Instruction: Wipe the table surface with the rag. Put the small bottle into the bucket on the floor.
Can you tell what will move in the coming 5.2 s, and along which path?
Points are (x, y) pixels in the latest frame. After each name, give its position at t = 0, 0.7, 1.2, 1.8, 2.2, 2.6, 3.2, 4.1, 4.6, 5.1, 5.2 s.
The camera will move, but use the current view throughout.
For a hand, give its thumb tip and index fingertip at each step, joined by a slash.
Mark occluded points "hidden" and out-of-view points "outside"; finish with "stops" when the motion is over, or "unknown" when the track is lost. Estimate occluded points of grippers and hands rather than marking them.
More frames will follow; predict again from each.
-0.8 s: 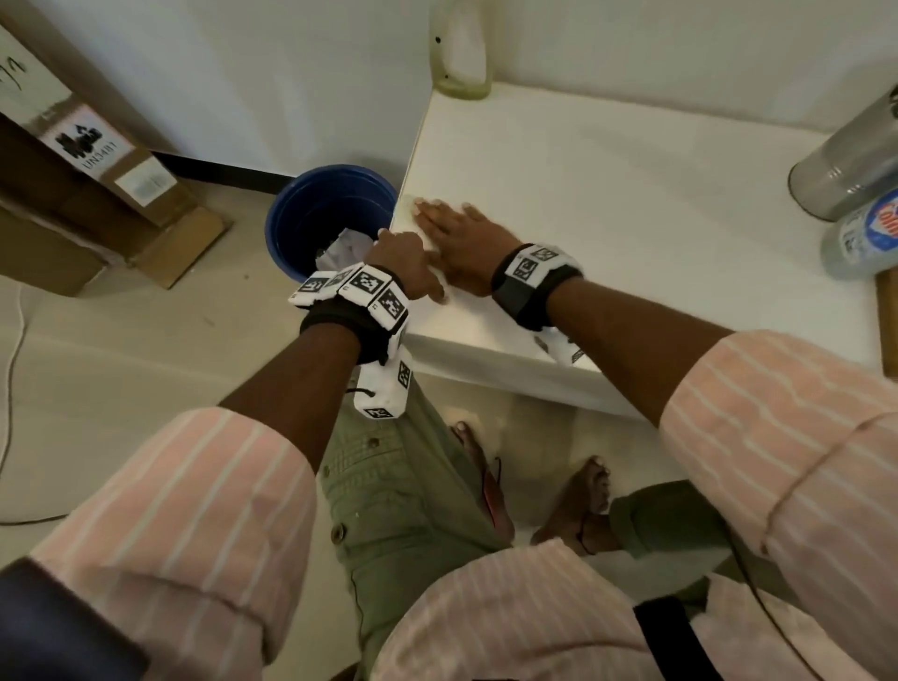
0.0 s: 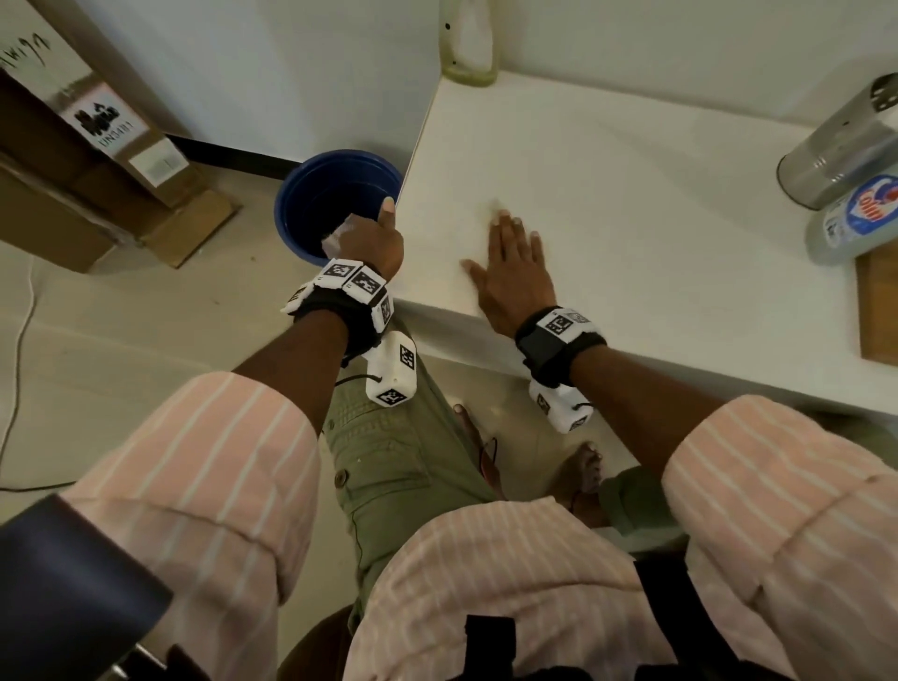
small pale rag: (497, 212) (615, 266) (547, 232) (473, 195) (451, 147) (680, 170) (684, 243) (668, 296) (659, 327) (445, 225) (410, 200)
left hand: (382, 189)/(373, 234) (486, 234)/(428, 227) (504, 252)/(449, 240) (471, 201)/(434, 200) (462, 179)/(430, 174) (514, 200)/(485, 185) (563, 235)/(524, 223) (576, 264)/(531, 245) (558, 271)/(506, 254) (424, 217)/(406, 233) (401, 229)/(389, 234)
right hand: (467, 262)/(497, 221) (549, 307)/(604, 275) (479, 355)/(474, 321) (437, 264)/(428, 218) (445, 207)/(449, 164) (612, 195)/(669, 181) (614, 264)/(670, 254) (491, 368)/(504, 314) (629, 391)/(627, 347) (459, 215)/(446, 224) (429, 193)/(415, 196)

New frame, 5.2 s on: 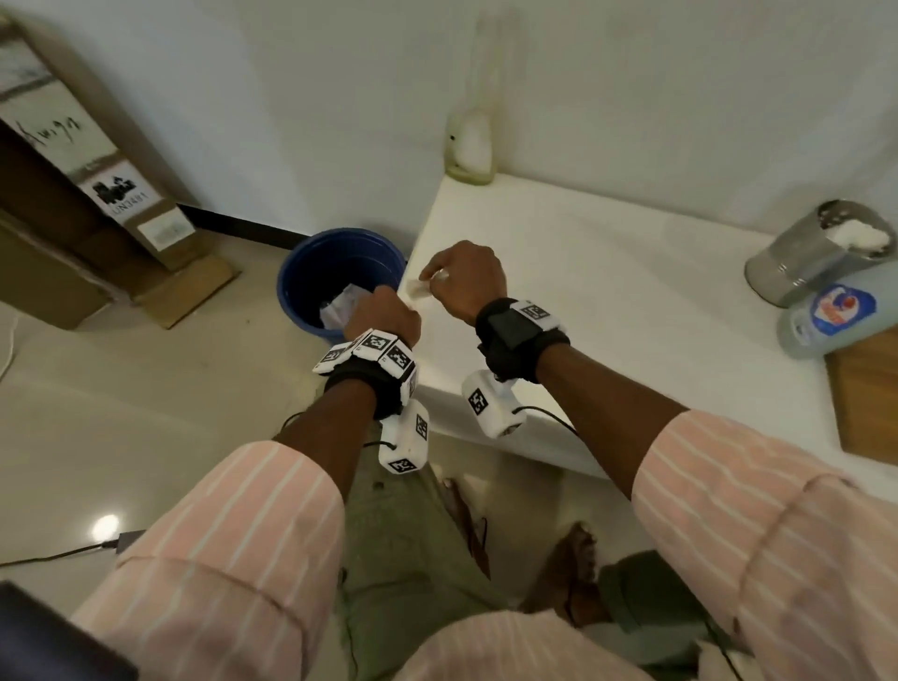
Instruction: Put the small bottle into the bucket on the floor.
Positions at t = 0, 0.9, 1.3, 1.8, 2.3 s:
small clear bottle with yellowish base: (474, 124) (474, 124) (433, 122) (359, 227) (356, 245)
left hand: (406, 312)/(393, 315) (414, 299)/(380, 286) (425, 284)/(386, 272) (400, 280)/(380, 276) (432, 289)/(383, 278)
right hand: (435, 282)/(422, 284) (439, 100)/(495, 101) (407, 74)/(441, 75) (348, 214)/(361, 188) (461, 239)/(474, 232)

